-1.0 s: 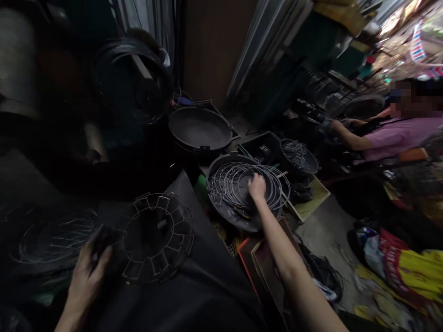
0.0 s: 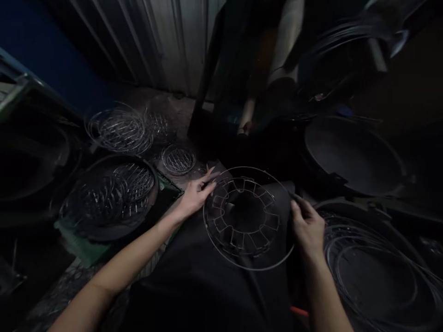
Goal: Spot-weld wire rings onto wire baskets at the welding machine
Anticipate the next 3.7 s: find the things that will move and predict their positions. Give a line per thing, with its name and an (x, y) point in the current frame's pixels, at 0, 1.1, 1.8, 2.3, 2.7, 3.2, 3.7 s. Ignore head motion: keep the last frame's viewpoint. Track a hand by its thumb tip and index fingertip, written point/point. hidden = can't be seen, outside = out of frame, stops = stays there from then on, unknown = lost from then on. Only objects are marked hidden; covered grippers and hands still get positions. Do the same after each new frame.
round wire basket frame: (244, 217) (238, 213) (242, 212) (244, 209) (247, 208) (243, 216) (242, 185)
large wire ring: (249, 218) (239, 212) (242, 211) (242, 208) (243, 207) (240, 216) (245, 179)
left hand: (217, 183)/(221, 174) (205, 191)/(214, 182) (211, 189)/(215, 183) (210, 189)/(215, 182) (210, 189)/(216, 182) (208, 192)/(215, 184) (219, 188)/(215, 151)
right hand: (291, 204)/(288, 196) (278, 217)/(275, 209) (255, 258)/(282, 224) (246, 256)/(276, 232) (235, 249)/(272, 235) (285, 232)/(286, 228) (301, 196)/(294, 190)

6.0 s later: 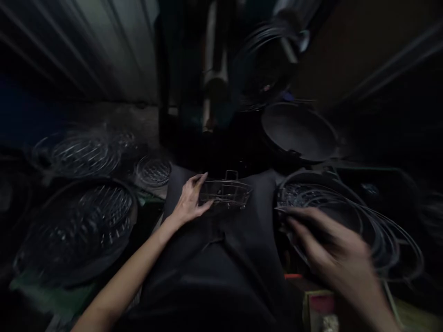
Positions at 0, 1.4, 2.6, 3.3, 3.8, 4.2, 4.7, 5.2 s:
round wire basket frame: (223, 193) (207, 146) (206, 137) (224, 180) (218, 179) (224, 180) (222, 179) (225, 169)
large wire ring: (223, 189) (206, 142) (206, 133) (224, 177) (219, 175) (224, 176) (222, 176) (225, 164)
left hand: (212, 201)/(206, 173) (198, 159)/(199, 138) (195, 148)/(195, 129) (215, 196)/(216, 163) (206, 186)/(198, 164) (214, 186)/(211, 163) (212, 184)/(210, 162) (214, 178)/(212, 157)

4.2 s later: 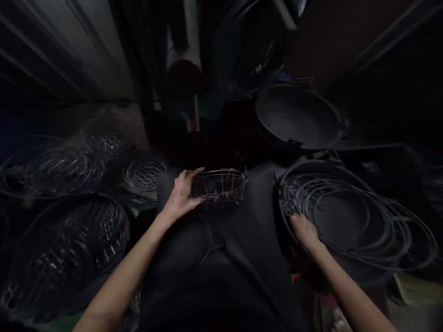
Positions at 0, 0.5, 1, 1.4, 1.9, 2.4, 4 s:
round wire basket frame: (217, 187) (215, 187) (218, 176) (210, 169) (199, 164) (189, 145) (213, 189)
large wire ring: (217, 183) (215, 182) (216, 170) (209, 163) (197, 157) (187, 140) (213, 185)
left hand: (206, 195)/(201, 169) (204, 194)/(199, 169) (205, 187)/(200, 163) (199, 179)/(199, 157) (192, 171)/(189, 151) (183, 157)/(179, 135) (195, 198)/(185, 170)

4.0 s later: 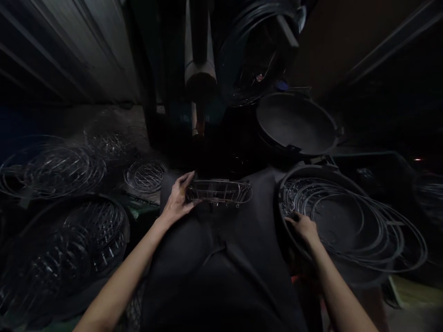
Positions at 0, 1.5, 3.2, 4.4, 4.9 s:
round wire basket frame: (219, 192) (204, 160) (220, 190) (209, 161) (202, 152)
large wire ring: (219, 188) (202, 155) (220, 186) (208, 156) (201, 147)
left hand: (201, 200)/(193, 173) (198, 170)/(193, 151) (209, 205)/(197, 170) (201, 172)/(198, 152) (195, 164)/(192, 144)
right hand: (287, 217)/(288, 215) (205, 156)/(207, 162) unknown

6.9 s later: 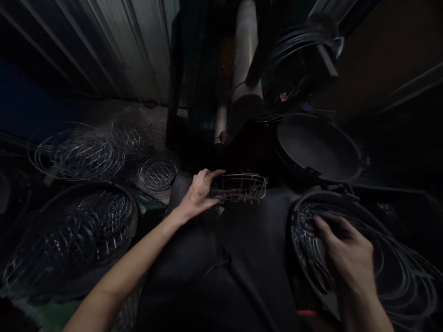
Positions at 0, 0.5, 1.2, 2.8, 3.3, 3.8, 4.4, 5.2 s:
round wire basket frame: (236, 188) (222, 170) (223, 167) (232, 202) (226, 205) (222, 188) (228, 176) (221, 166)
large wire ring: (236, 184) (222, 165) (223, 161) (231, 198) (225, 201) (221, 183) (227, 170) (220, 161)
left hand: (220, 197)/(222, 173) (210, 177)/(220, 155) (214, 175)/(217, 155) (230, 205)/(242, 180) (218, 208)/(217, 182) (217, 194)/(216, 170) (216, 183)/(220, 165) (213, 173)/(215, 156)
right hand: (310, 219)/(311, 219) (235, 172)/(237, 172) (228, 161)/(224, 164) unknown

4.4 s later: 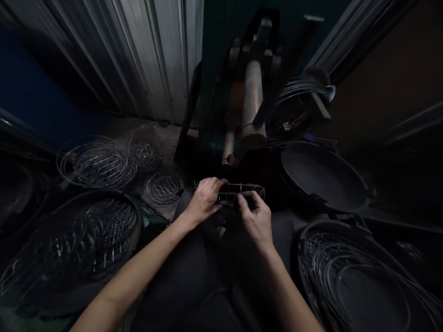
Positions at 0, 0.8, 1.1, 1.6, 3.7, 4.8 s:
round wire basket frame: (234, 195) (228, 185) (229, 184) (229, 180) (240, 225) (232, 195)
large wire ring: (234, 189) (227, 180) (228, 179) (229, 175) (239, 221) (232, 189)
left hand: (223, 200)/(227, 184) (220, 190)/(223, 175) (222, 190)/(224, 174) (222, 186)/(224, 171) (225, 236)/(223, 193) (224, 202)/(232, 184)
right hand: (239, 195)/(239, 200) (232, 186)/(232, 190) (234, 183)/(231, 184) (235, 180)/(233, 184) unknown

